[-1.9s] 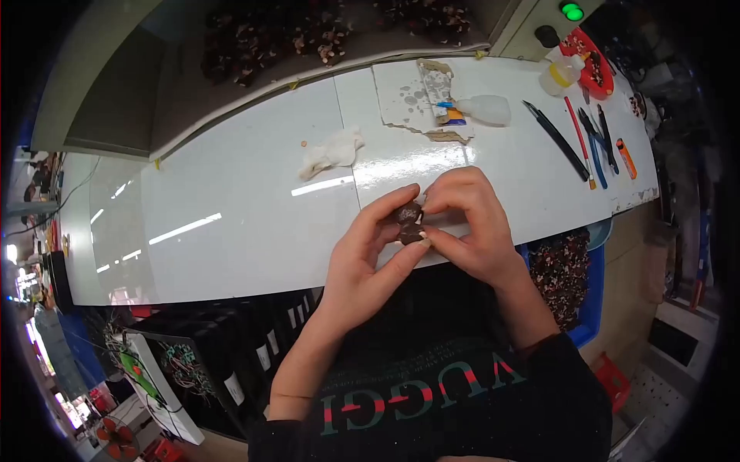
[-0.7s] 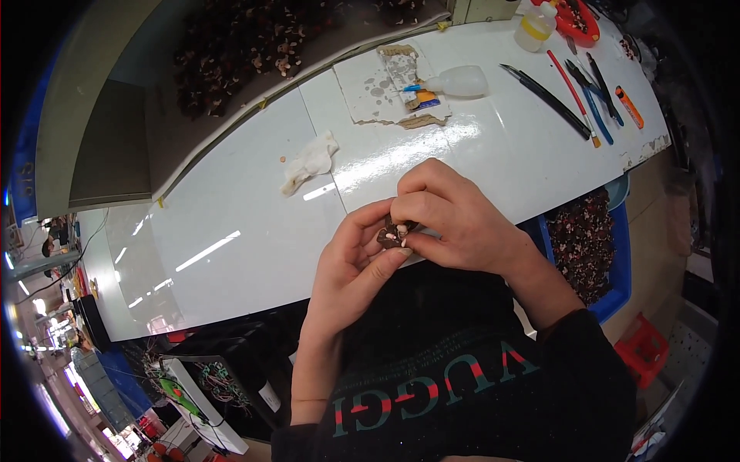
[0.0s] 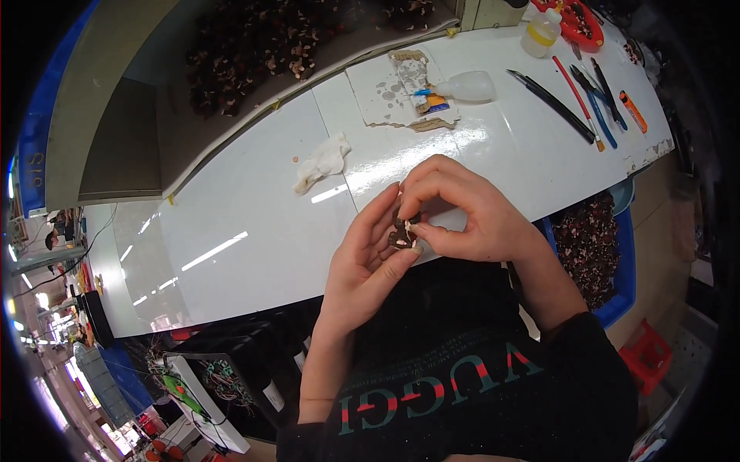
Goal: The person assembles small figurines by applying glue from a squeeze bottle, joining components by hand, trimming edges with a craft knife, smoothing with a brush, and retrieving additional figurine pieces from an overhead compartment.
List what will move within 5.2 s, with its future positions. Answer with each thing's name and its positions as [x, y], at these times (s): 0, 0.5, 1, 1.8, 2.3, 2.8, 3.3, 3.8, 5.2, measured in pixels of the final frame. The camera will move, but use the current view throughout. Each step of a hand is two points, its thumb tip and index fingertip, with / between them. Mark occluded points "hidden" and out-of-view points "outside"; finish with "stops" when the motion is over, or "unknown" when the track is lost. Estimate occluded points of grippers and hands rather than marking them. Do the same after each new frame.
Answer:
small brown figurine with red bow: hidden hidden hidden hidden hidden hidden [349, 177] [396, 217] [398, 225]
left hand: [412, 251]/[391, 188] [418, 251]/[394, 186] [416, 257]/[389, 194] [408, 257]/[370, 214] [301, 244]/[268, 199] [266, 24]/[251, 9] [350, 203]/[339, 168] [379, 229]/[376, 194] [381, 239]/[373, 186]
right hand: [424, 233]/[411, 214] [425, 233]/[410, 209] [430, 211]/[420, 193] [406, 260]/[397, 209] [627, 247]/[633, 205] [471, 194]/[478, 185] [447, 211]/[442, 163] [406, 246]/[410, 205] [400, 254]/[405, 218]

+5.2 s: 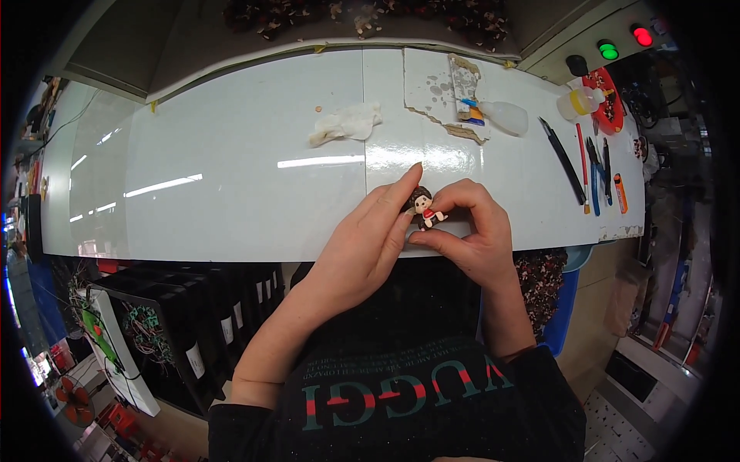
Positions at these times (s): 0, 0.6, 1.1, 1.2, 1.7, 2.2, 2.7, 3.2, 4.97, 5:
small brown figurine with red bow: [427, 209] [421, 204] [420, 206] [423, 205] [425, 208] [425, 208] [422, 213] [420, 209] [364, 205] [364, 205]
translucent glue bottle with blue nozzle: [504, 115] [504, 115] [504, 115] [504, 115] [504, 115] [504, 115] [504, 115] [504, 115] [465, 201] [465, 201]
left hand: [404, 217]/[419, 164] [397, 212]/[400, 161] [393, 204]/[407, 173] [395, 201]/[410, 169] [398, 203]/[414, 176] [398, 205]/[415, 178] [405, 216]/[419, 177] [404, 210]/[420, 172] [349, 200]/[381, 161] [349, 201]/[380, 161]
right hand: [414, 238]/[435, 205] [414, 233]/[433, 202] [412, 238]/[432, 204] [415, 236]/[440, 202] [415, 242]/[439, 207] [413, 241]/[436, 205] [411, 242]/[432, 212] [412, 237]/[431, 208] [439, 227]/[456, 188] [438, 227]/[455, 189]

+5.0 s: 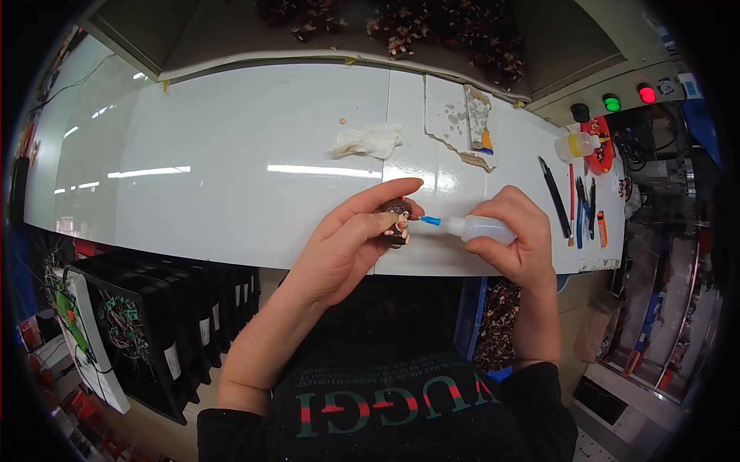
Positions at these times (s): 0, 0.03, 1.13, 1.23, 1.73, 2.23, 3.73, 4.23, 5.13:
small brown figurine with red bow: [397, 223] [397, 223] [408, 223] [413, 226] [430, 235] [431, 236] [442, 241] [445, 239] [435, 233]
translucent glue bottle with blue nozzle: [478, 229] [478, 229] [497, 162] [505, 160] [504, 153] stops
left hand: [387, 218]/[414, 184] [387, 218]/[412, 184] [415, 247]/[418, 189] [424, 253]/[425, 193] [439, 262]/[435, 205] [440, 258]/[435, 205] [417, 242]/[440, 211] [429, 241]/[447, 209] [427, 257]/[432, 219]
right hand: [459, 250]/[477, 217] [458, 250]/[476, 217] [505, 169]/[503, 157] [512, 170]/[517, 152] [415, 248]/[443, 220] [420, 244]/[441, 221] [412, 257]/[448, 224] [414, 255]/[449, 222] [551, 205]/[554, 189]

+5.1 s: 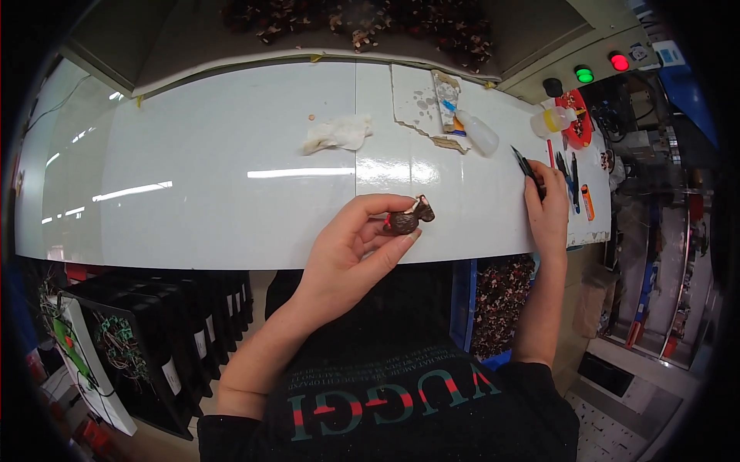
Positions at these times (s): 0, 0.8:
black craft knife: [533, 180] [446, 234]
right hand: [531, 181]/[532, 164] [428, 240]/[436, 229]

